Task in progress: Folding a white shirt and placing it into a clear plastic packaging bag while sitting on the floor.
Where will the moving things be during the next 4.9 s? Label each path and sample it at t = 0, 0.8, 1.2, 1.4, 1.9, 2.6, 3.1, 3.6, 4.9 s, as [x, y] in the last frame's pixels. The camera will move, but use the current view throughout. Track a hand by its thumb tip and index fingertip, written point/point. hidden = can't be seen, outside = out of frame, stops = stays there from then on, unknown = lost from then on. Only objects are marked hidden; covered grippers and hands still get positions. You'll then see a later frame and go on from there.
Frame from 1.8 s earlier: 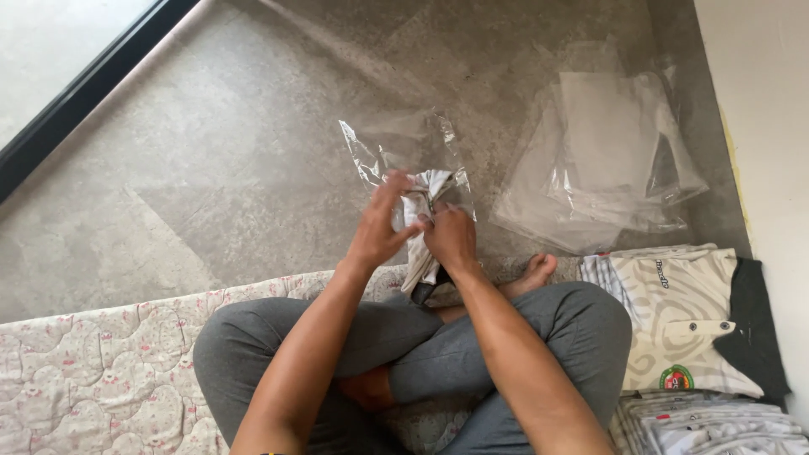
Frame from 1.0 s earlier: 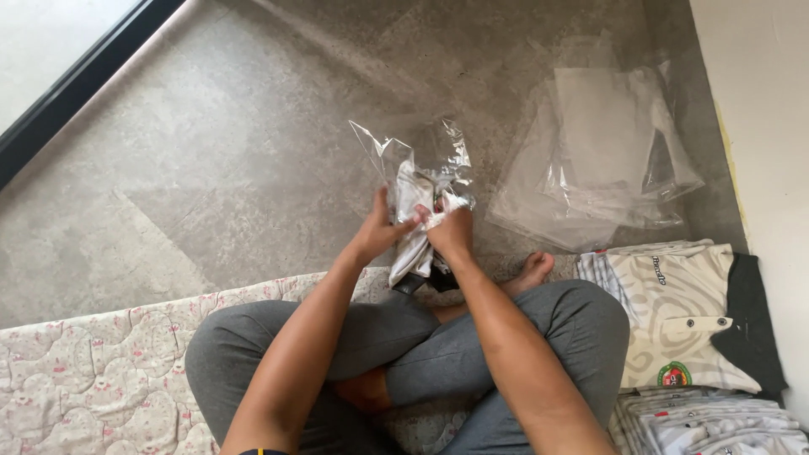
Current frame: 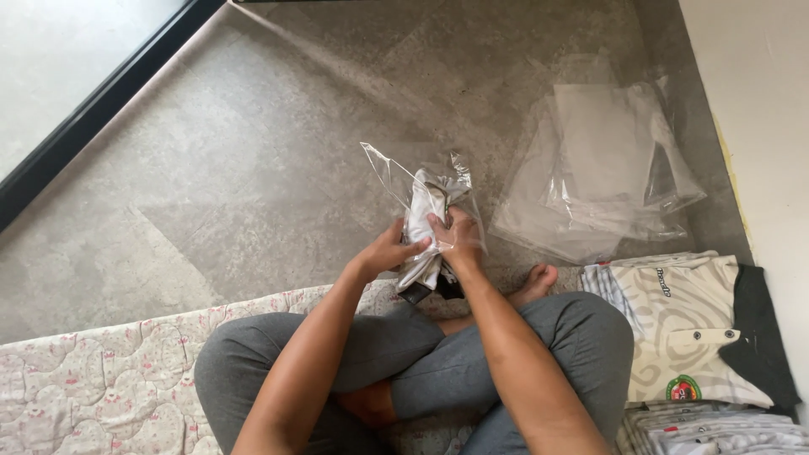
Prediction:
white polo shirt with dark collar: [427, 233] [428, 233] [418, 236] [418, 238] [432, 237] [439, 230] [428, 226] [430, 225] [441, 222]
clear plastic bag: [423, 200] [440, 203] [430, 209] [434, 213] stops
left hand: [426, 240]/[412, 226] [434, 231]/[417, 206] [378, 193]/[402, 206] [385, 191]/[413, 209] [409, 203]/[419, 219] [406, 205]/[415, 216] [404, 195]/[400, 196] [392, 195]/[387, 200] [397, 192]/[396, 204]
right hand: [432, 216]/[442, 227] [434, 210]/[446, 215] [424, 216]/[433, 225] [424, 217]/[434, 226] [437, 208]/[449, 220] [431, 215]/[447, 212] [420, 222]/[439, 209] [445, 210]/[455, 183] [402, 234]/[421, 200]

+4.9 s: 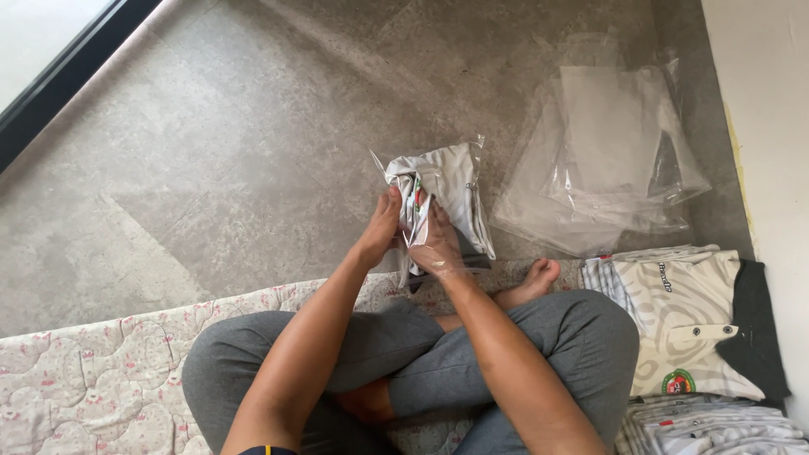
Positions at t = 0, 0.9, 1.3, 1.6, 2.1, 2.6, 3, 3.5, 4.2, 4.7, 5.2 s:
white polo shirt with dark collar: [437, 212] [433, 216] [426, 215] [422, 216] [423, 217] [419, 220] [426, 217] [424, 218] stops
clear plastic bag: [436, 206] [430, 210] [424, 210] [421, 211] [421, 212] [414, 214] [423, 211] [420, 211] [416, 209] stops
left hand: [393, 181]/[390, 193] [405, 192]/[387, 199] [398, 191]/[385, 201] [385, 186]/[362, 190] [387, 193]/[377, 207] [375, 193]/[349, 187] [383, 195]/[374, 199] [357, 179]/[347, 185] [373, 184]/[363, 193] [377, 192]/[367, 191] [356, 188]/[362, 187]
right hand: [397, 224]/[417, 189] [404, 243]/[403, 218] [405, 253]/[392, 228] [398, 233]/[386, 220] [406, 248]/[394, 207] [401, 253]/[386, 219] [405, 246]/[392, 209] [405, 242]/[391, 208] [406, 244]/[392, 222] [405, 235]/[396, 200] [401, 239]/[391, 213]

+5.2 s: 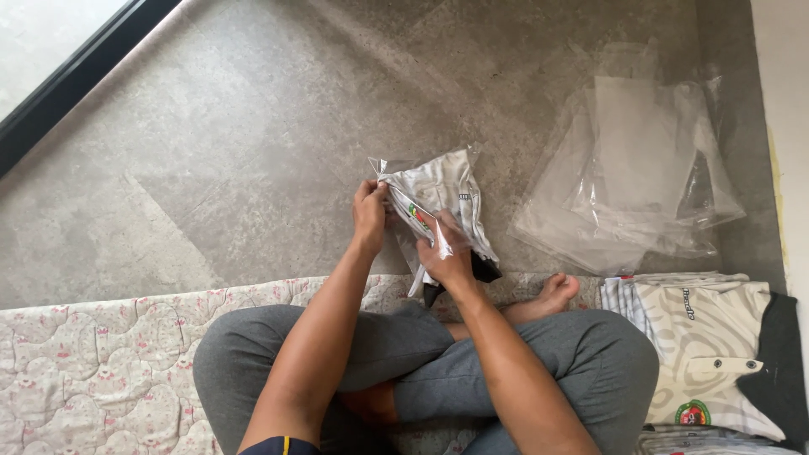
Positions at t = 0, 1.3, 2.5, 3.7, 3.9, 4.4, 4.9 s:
left hand: [381, 185]/[387, 185] [386, 185]/[375, 181] [381, 179]/[371, 175] [418, 198]/[388, 188] [419, 195]/[393, 186] [423, 209]/[397, 183] [403, 195]/[394, 187]
right hand: [423, 240]/[415, 213] [393, 255]/[396, 252] [425, 223]/[459, 194] [412, 230]/[435, 193] [421, 219]/[457, 189] [435, 203]/[475, 182] [408, 230]/[419, 190]

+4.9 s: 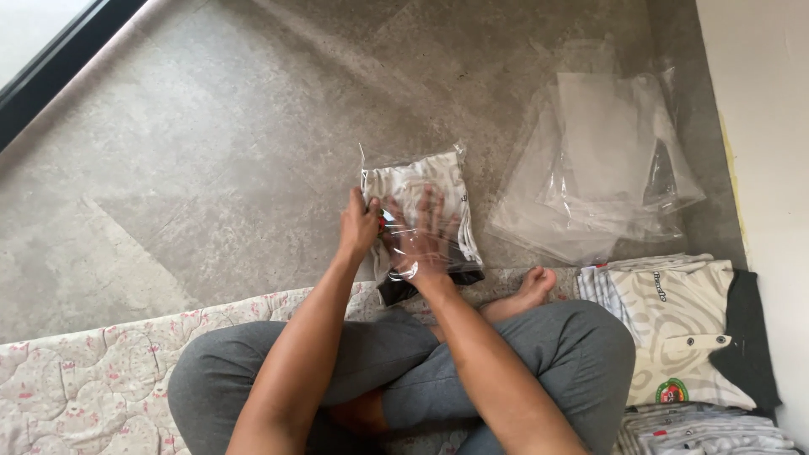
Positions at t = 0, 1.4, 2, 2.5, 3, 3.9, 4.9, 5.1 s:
white polo shirt with dark collar: [421, 224] [404, 205] [403, 207] [406, 195] [409, 193] [405, 191] [404, 179] [402, 180]
clear plastic bag: [418, 217] [404, 201] [403, 202] [406, 191] [408, 189] [405, 187] [404, 179] [402, 180]
left hand: [377, 200]/[368, 193] [369, 207]/[336, 189] [376, 261]/[374, 247] [370, 260]/[371, 246] [391, 239]/[353, 212] [363, 230]/[358, 224] [368, 238]/[364, 225] [369, 238]/[365, 226]
right hand: [384, 236]/[392, 195] [367, 286]/[375, 230] [376, 272]/[379, 231] [380, 251]/[379, 210] [380, 245]/[381, 206] [377, 257]/[379, 225] [380, 230]/[381, 202] [384, 230]/[376, 195]

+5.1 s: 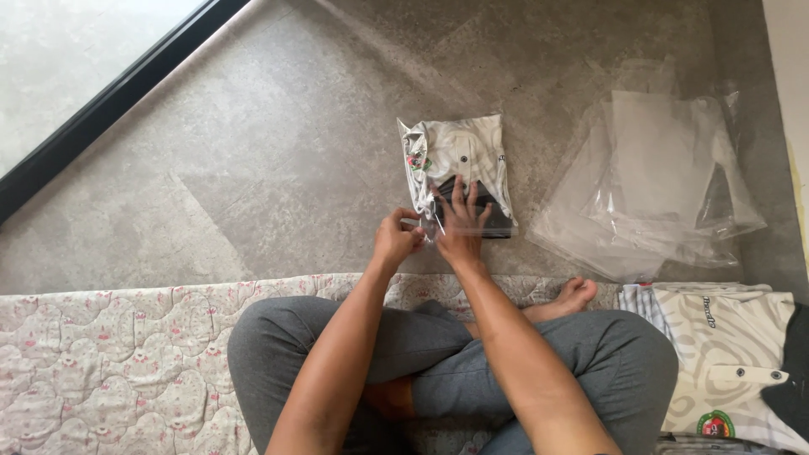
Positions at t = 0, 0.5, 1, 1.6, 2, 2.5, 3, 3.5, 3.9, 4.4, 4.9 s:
white polo shirt with dark collar: [456, 177] [444, 201] [437, 219] [432, 219] [432, 217] [433, 211] [436, 204] [437, 199] [437, 189] [449, 178] [448, 177]
clear plastic bag: [456, 177] [444, 201] [437, 216] [432, 217] [432, 215] [433, 211] [436, 204] [437, 198] [437, 189] [449, 178] [448, 177]
left hand: [419, 230]/[416, 219] [415, 194]/[385, 193] [400, 186]/[380, 190] [397, 183]/[388, 186] [391, 175]/[373, 174] [405, 198]/[368, 175] [459, 264]/[459, 257] [479, 251]/[480, 248] [444, 227]/[435, 208] [402, 235]/[401, 216] [399, 225]/[400, 221]
right hand: [434, 224]/[431, 189] [436, 266]/[414, 241] [428, 287]/[408, 258] [407, 288]/[400, 243] [422, 274]/[414, 221] [410, 238]/[415, 204] [418, 235]/[417, 202] [423, 239]/[422, 211] [419, 206]/[416, 180] [430, 187]/[440, 166] [413, 224]/[429, 175]

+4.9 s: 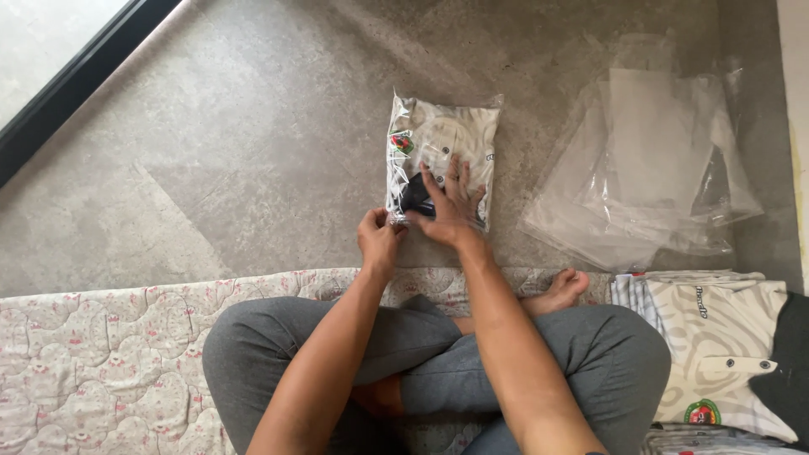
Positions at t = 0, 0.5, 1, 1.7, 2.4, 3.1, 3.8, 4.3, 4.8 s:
left hand: [392, 215]/[392, 212] [400, 220]/[396, 212] [402, 228]/[398, 223] [399, 227]/[394, 228] [412, 224]/[400, 229] [421, 232]/[418, 242] [419, 231]/[421, 245] [416, 226]/[420, 241] [424, 232]/[423, 246]
right hand: [405, 215]/[421, 163] [416, 223]/[415, 188] [415, 228]/[415, 194] [422, 212]/[414, 196] [425, 231]/[430, 185] [435, 226]/[423, 184] [431, 203]/[425, 164] [433, 230]/[419, 188] [436, 214]/[422, 178]

